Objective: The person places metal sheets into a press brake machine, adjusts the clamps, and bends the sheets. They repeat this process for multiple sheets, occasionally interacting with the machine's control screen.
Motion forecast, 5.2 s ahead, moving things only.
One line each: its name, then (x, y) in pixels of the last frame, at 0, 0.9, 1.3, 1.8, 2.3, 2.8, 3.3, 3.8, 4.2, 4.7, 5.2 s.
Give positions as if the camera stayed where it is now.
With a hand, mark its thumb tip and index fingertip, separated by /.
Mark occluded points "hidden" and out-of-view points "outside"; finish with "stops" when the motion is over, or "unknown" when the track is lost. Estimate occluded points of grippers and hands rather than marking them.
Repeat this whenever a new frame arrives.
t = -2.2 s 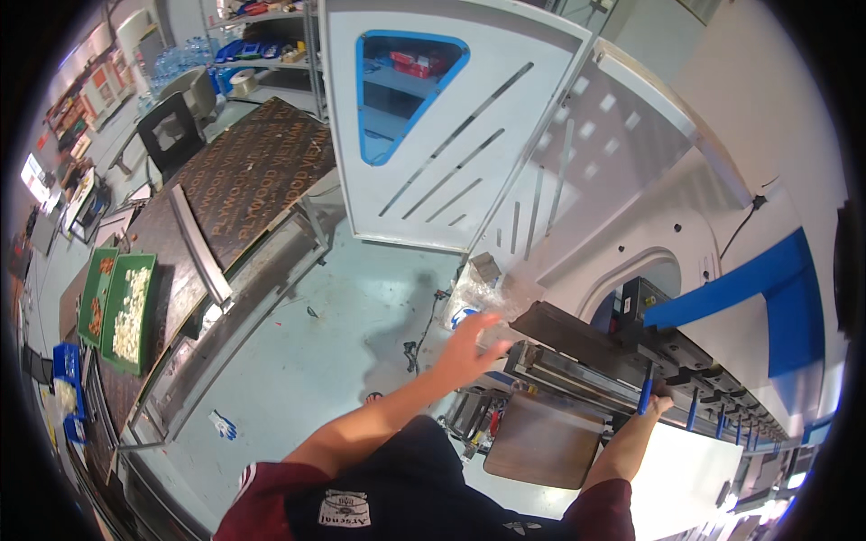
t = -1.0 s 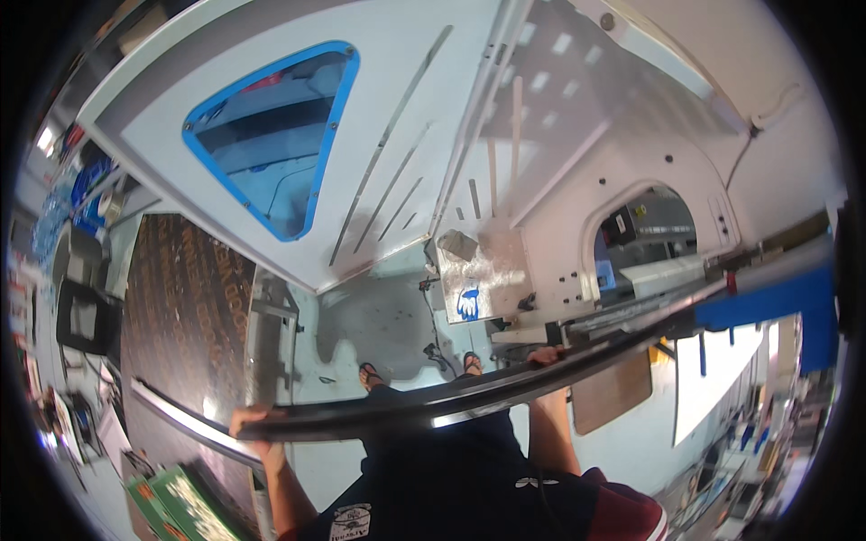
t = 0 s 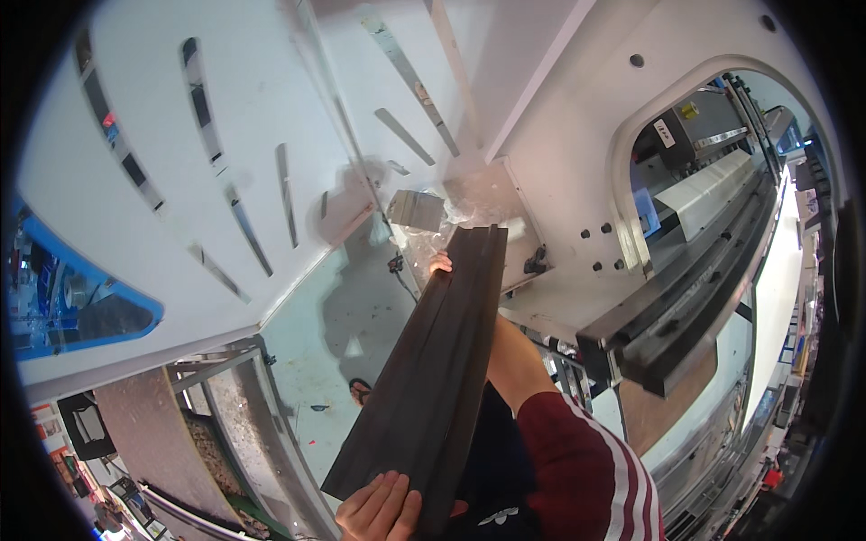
long dark press brake punch: (433, 372) (491, 195) (517, 157) (512, 143) (509, 139) (502, 127) (502, 127) hidden hidden hidden hidden
left hand: (436, 499)/(417, 489) (645, 212)/(611, 167) (607, 95)/(579, 57) (578, 65)/(576, 31) (555, 67)/(566, 24) (388, 359)/(376, 327) (442, 441)/(435, 422) (617, 472)/(613, 461) (742, 439)/(742, 433) (747, 356)/(751, 350) (750, 346)/(748, 335)
right hand: (445, 252)/(447, 253) (449, 345)/(442, 360) (498, 409)/(490, 412) (510, 416)/(502, 419) (517, 415)/(510, 417) (460, 422)/(463, 420) (476, 439)/(477, 433) outside (622, 510)/(612, 508) (689, 466)/(679, 466) (721, 444)/(713, 443)

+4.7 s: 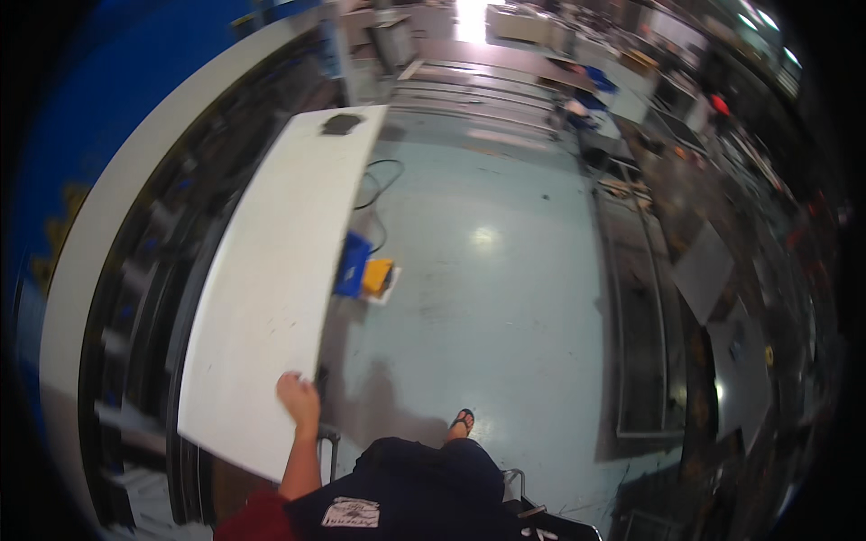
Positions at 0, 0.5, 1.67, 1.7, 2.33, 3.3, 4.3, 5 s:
flanged steel sheet: (704, 270) (704, 270) (695, 268) (696, 266) hidden (368, 207) (339, 192) (339, 192)
left hand: (304, 386)/(297, 379) (363, 321)/(348, 320) (565, 247)/(560, 250) (566, 249)/(561, 249) (516, 280)/(512, 290) (400, 230)/(385, 246) (251, 286)/(235, 295) (253, 289)/(235, 296)
right hand: (488, 453)/(480, 460) (527, 372)/(513, 386) (687, 317)/(690, 321) (684, 306)/(686, 310) (643, 182)/(648, 185) (436, 169)/(443, 181) (247, 150)/(242, 131) (245, 103)/(256, 97)

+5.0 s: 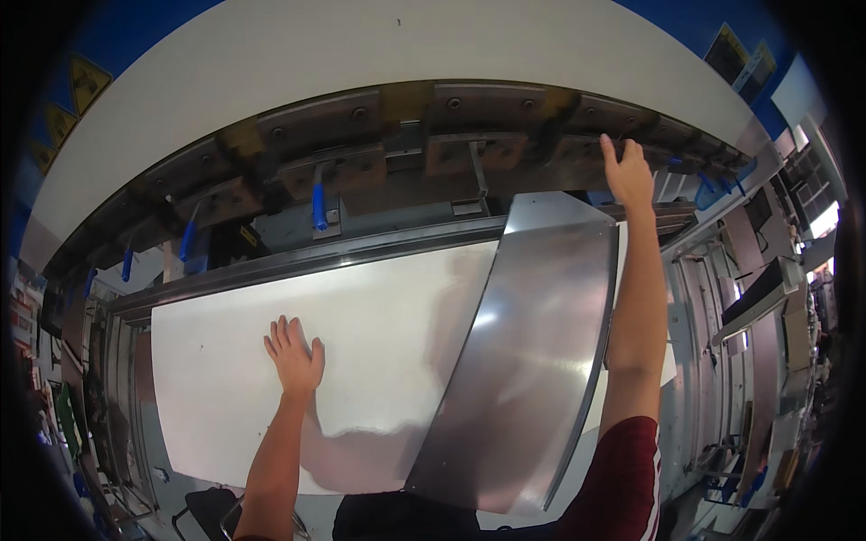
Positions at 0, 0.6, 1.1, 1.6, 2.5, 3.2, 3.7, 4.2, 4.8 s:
dark punch segment: hidden hidden (480, 198) (271, 226) (149, 261) stops
blue clamp lever: (89, 281) (89, 281) (89, 281) (89, 281) (89, 281) (95, 285) (106, 252) stops
blue clamp lever: (127, 264) (127, 264) (127, 264) (127, 264) (127, 264) (127, 264) (155, 240) (154, 236) (152, 230)
bare metal clamp lever: (616, 149) (607, 169) hidden hidden hidden hidden hidden hidden hidden
left hand: (314, 343)/(294, 321) (320, 345)/(298, 323) (327, 344)/(301, 323) (308, 341)/(296, 324) (164, 265)/(169, 262) (82, 291)/(85, 277) (167, 234)/(135, 197) (193, 203)/(166, 169) (372, 384)/(338, 360)
right hand: (604, 136)/(624, 144) (595, 201)/(585, 233) (532, 170)/(517, 161) (329, 219)/(316, 210) (175, 261)/(197, 243) (168, 262)/(183, 245) (162, 266)/(173, 249) (190, 324)/(200, 311) (502, 437)/(511, 426)

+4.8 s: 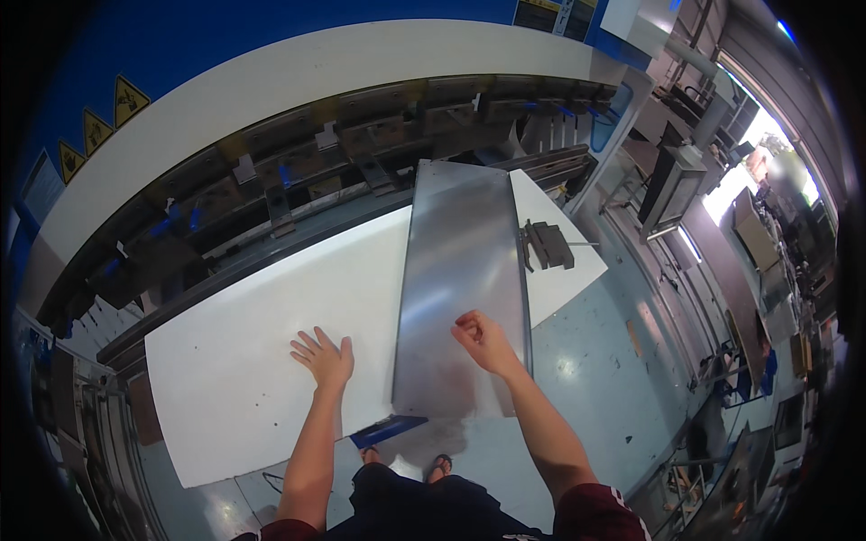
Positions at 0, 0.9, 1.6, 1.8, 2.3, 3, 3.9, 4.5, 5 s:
flanged steel sheet: (460, 284) (460, 284) (460, 284) (460, 284) (460, 284) (454, 288) (390, 334) (397, 330) (445, 275)
dark punch segment: hidden (483, 137) (461, 142) (442, 146) (337, 178) (321, 185) stops
left hand: (344, 343)/(312, 332) (353, 297)/(327, 297) (361, 293)/(333, 294) (364, 290)/(335, 292) (365, 285)/(338, 288) (403, 300)/(382, 285) (349, 400)/(332, 382) (352, 389)/(336, 371) (414, 330)/(401, 314)
right hand: (454, 329)/(460, 323) (507, 120)/(523, 97) (494, 130)/(501, 124) (475, 134)/(488, 127) (381, 174)/(389, 151) (486, 296)/(501, 280) (481, 334)/(484, 342) (482, 326)/(484, 333) (524, 289)/(527, 287)

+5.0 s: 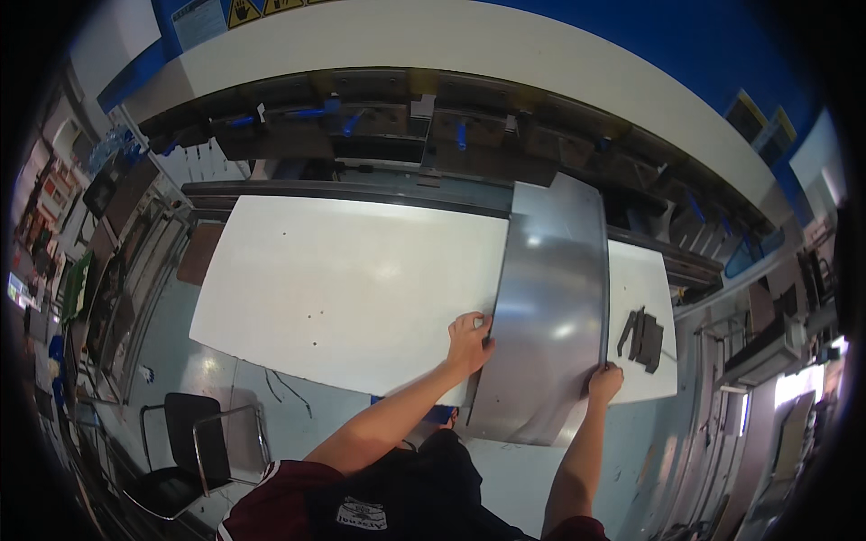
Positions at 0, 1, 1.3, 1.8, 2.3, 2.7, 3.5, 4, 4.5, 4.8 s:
bare metal clamp lever: hidden (562, 156) (562, 156) (562, 156) (572, 149) (575, 150) stops
left hand: (491, 341)/(490, 320) (395, 259)/(381, 246) (395, 259)/(380, 245) (397, 257)/(387, 242) (602, 182)/(620, 156) (604, 189)/(617, 152) (410, 246)/(402, 224) stops
right hand: (601, 365)/(605, 365) (458, 171)/(468, 178) (502, 177)/(508, 186) (508, 169)/(517, 172) (509, 171)/(516, 179) (506, 173)/(518, 175) (451, 164)/(464, 181) (454, 162)/(467, 174) (452, 160)/(470, 169) (451, 158)/(471, 166)

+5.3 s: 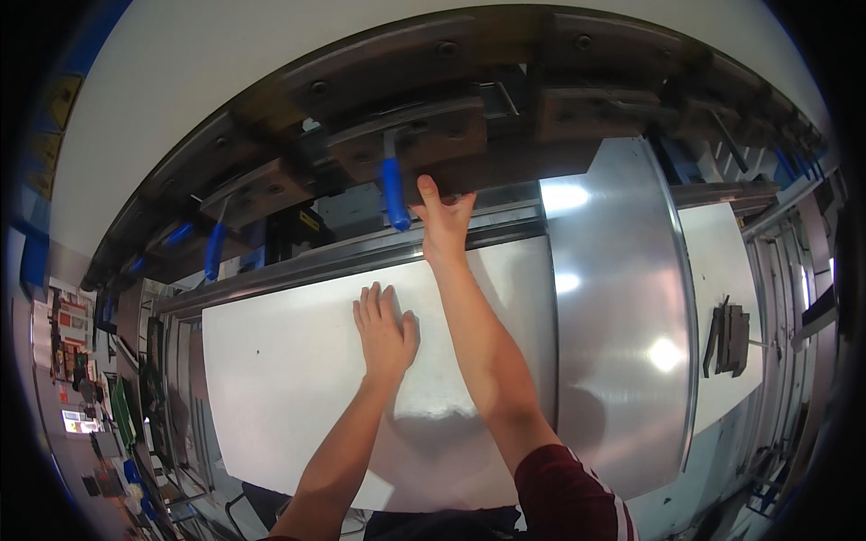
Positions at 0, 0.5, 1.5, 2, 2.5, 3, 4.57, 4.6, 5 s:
flanged steel sheet: (622, 311) (622, 311) (622, 311) (622, 311) (622, 311) (622, 311) (607, 325) (606, 325) (617, 309)
dark punch segment: (494, 165) (484, 171) (552, 163) (540, 161) (482, 166) stops
blue clamp lever: (394, 193) (394, 193) (394, 193) (394, 193) (394, 193) (394, 193) (394, 193) (394, 193) (502, 122)
bare metal clamp lever: (636, 108) (636, 108) (636, 108) (636, 108) (631, 106) (628, 119) (586, 119) stops
left hand: (407, 317)/(388, 289) (410, 314)/(389, 288) (584, 145)/(581, 78) (542, 156)/(535, 86) (449, 337)/(436, 316) (448, 339)/(435, 316) (450, 405)/(435, 386) (448, 402)/(435, 383) (453, 118)/(500, 121)
right hand: (419, 178)/(454, 166) (429, 176)/(459, 166) (419, 174)/(437, 163) (442, 178)/(442, 166) (611, 131)/(650, 98) (612, 130)/(649, 130) (661, 414)/(685, 400) (651, 412)/(676, 395) (609, 401)/(642, 383)

